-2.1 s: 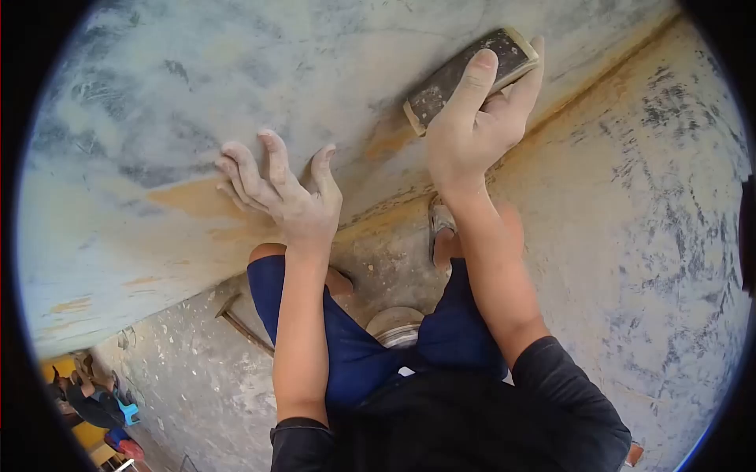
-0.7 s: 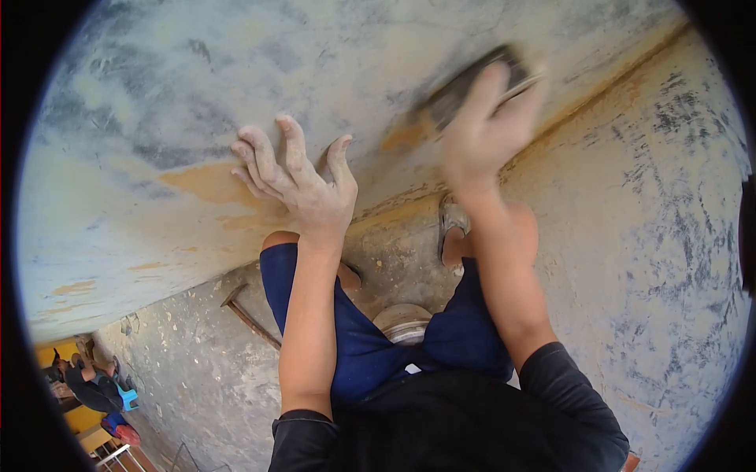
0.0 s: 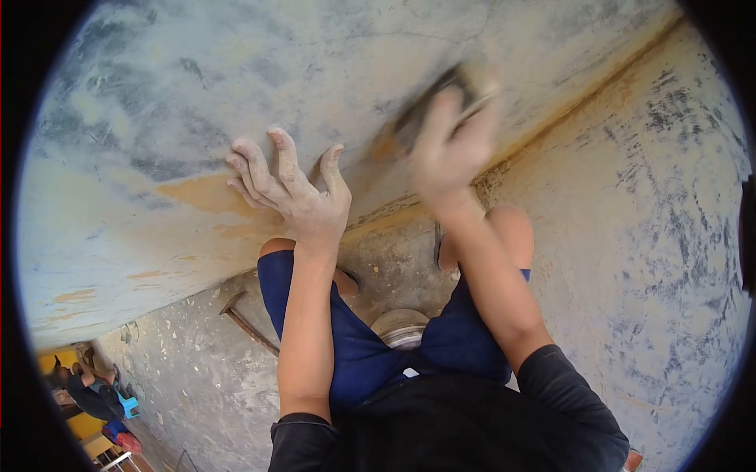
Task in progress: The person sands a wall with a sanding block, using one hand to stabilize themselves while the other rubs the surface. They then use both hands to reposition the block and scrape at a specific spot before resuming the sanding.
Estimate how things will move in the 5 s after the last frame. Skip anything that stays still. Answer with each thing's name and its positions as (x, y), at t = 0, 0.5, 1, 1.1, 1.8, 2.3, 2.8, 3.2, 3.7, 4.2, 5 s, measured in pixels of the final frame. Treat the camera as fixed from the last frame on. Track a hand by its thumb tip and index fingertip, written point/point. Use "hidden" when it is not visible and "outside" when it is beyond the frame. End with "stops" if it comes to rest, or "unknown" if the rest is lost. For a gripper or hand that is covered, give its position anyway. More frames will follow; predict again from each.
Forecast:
sanding block wrapped in dark sandpaper: (439, 106) (489, 86) (401, 140) (421, 118) (401, 136) (509, 78) (415, 128) (394, 143) (478, 89) (432, 118) (412, 137)
right hand: (431, 98)/(468, 65) (495, 66)/(519, 49) (411, 121)/(459, 85) (420, 112)/(476, 77) (398, 137)/(430, 99) (519, 69)/(542, 50) (433, 112)/(485, 89) (410, 127)/(439, 97) (494, 68)/(529, 50) (430, 109)/(487, 81) (406, 130)/(456, 97)

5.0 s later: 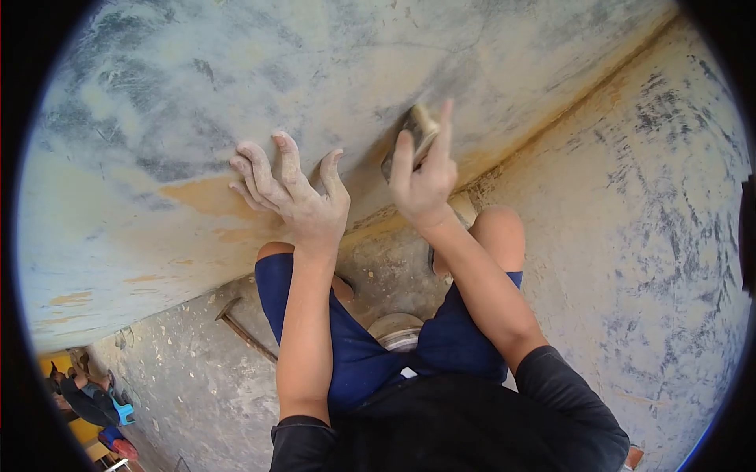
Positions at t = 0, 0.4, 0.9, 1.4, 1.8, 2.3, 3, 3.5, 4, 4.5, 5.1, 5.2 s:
sanding block wrapped in dark sandpaper: (409, 142) (434, 118) (415, 137) (410, 146) (428, 128) (431, 122) (416, 140) (429, 124) (424, 131) (400, 147) (457, 176) (459, 179)
right hand: (404, 135)/(451, 104) (427, 110)/(484, 88) (405, 133)/(453, 102) (403, 142)/(447, 113) (421, 129)/(471, 106) (422, 117)/(473, 94) (411, 130)/(456, 104) (414, 129)/(462, 102) (410, 129)/(455, 102) (397, 148)/(434, 115) (467, 161)/(480, 136) (471, 164)/(482, 138)

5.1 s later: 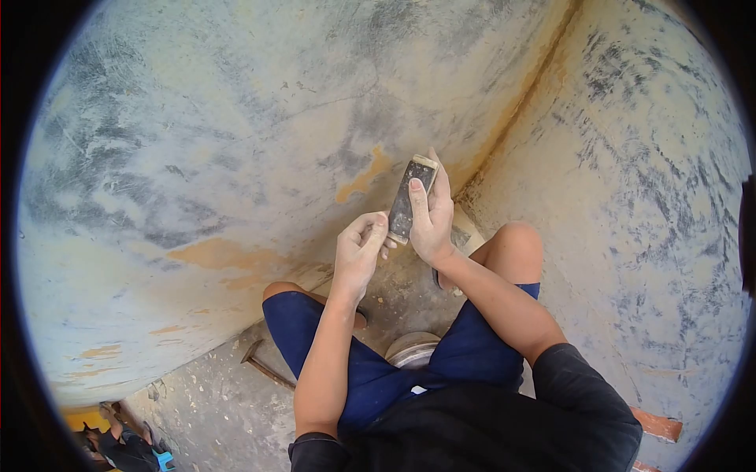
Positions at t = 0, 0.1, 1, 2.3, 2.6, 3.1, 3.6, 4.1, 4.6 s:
sanding block wrapped in dark sandpaper: (412, 198) (416, 200) (399, 207) (387, 232) (380, 235) (375, 244) (374, 234) (366, 241) (355, 254)
left hand: (384, 216)/(395, 217) (396, 220)/(405, 225) (382, 224)/(375, 216) (360, 237)/(348, 216) (372, 230)/(380, 235) (373, 238)/(377, 236) (379, 235)/(374, 221) (367, 244)/(363, 230) (354, 262)/(356, 246)
right hand: (415, 183)/(429, 154) (421, 185)/(431, 156) (412, 200)/(409, 183) (392, 218)/(383, 236) (384, 226)/(377, 214) (379, 238)/(374, 217) (373, 242)/(391, 230) (360, 255)/(381, 241) (351, 276)/(371, 258)

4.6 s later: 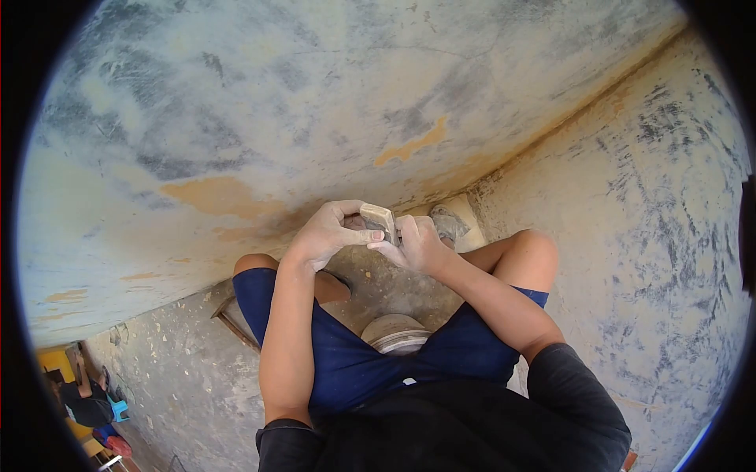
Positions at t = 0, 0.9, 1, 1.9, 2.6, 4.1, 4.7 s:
sanding block wrapped in dark sandpaper: (379, 225) (399, 176) (407, 161) (404, 169) (416, 174) (421, 156) (408, 167)
left hand: (379, 235)/(382, 217) (360, 195)/(346, 203) (359, 192)/(345, 199) (365, 211)/(355, 215) (377, 184)/(403, 183) (389, 166)/(404, 171) (386, 180)/(396, 176)
right hand: (370, 248)/(396, 233) (385, 170)/(409, 182) (388, 157)/(412, 170) (396, 157)/(418, 174) (404, 176)/(421, 180) (420, 146)/(422, 188) (401, 166)/(412, 183)

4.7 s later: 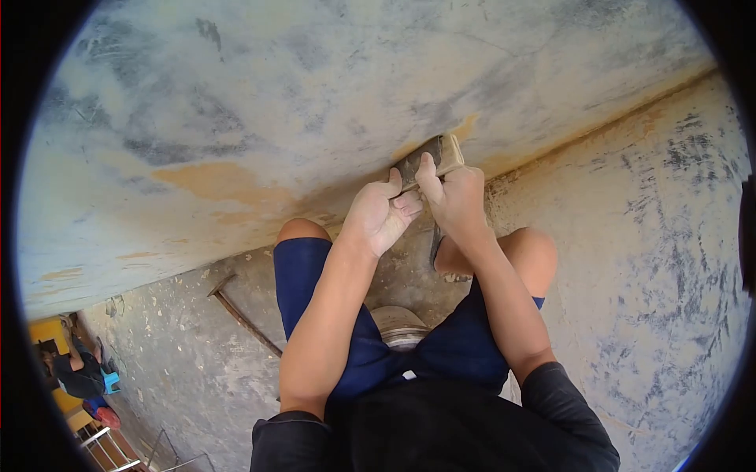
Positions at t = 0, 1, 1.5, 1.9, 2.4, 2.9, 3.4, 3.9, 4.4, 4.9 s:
sanding block wrapped in dark sandpaper: (428, 163) (451, 138) (451, 136) (449, 140) (412, 165) (410, 168) (438, 151) (459, 133) (439, 151) (427, 168)
left hand: (402, 174)/(413, 170) (428, 171)/(436, 169) (425, 165)/(437, 160) (429, 164)/(437, 164) (401, 182)/(411, 176) (397, 186)/(403, 182) (424, 170)/(429, 170) (436, 165)/(446, 158) (426, 164)/(436, 160) (416, 175)/(428, 166)
right hand: (421, 162)/(430, 180) (438, 144)/(452, 158) (430, 143)/(446, 153) (424, 149)/(441, 155) (406, 166)/(420, 173) (397, 174)/(407, 177) (420, 154)/(432, 156) (436, 145)/(452, 155) (421, 157)/(438, 160) (412, 167)/(426, 169)

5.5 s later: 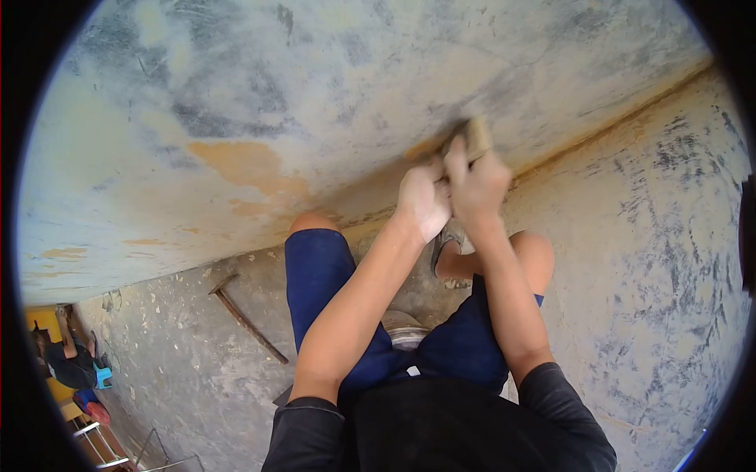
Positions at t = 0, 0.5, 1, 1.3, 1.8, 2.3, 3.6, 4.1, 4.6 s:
sanding block wrapped in dark sandpaper: (465, 142) (467, 133) (463, 144) (476, 134) (478, 128) (472, 134) (472, 131) (455, 146) (436, 166)
left hand: (433, 165)/(445, 158) (443, 160)/(460, 151) (439, 164)/(454, 155) (440, 157)/(457, 152) (448, 156)/(461, 149) (448, 160)/(463, 152) (446, 155)/(465, 147) (434, 159)/(450, 155) (423, 175)/(433, 168)
right hand: (440, 147)/(454, 155) (448, 137)/(460, 149) (446, 144)/(455, 150) (452, 132)/(462, 139) (456, 129)/(467, 142) (460, 128)/(468, 138) (458, 124)/(463, 128) (441, 143)/(447, 151) (428, 158)/(436, 165)

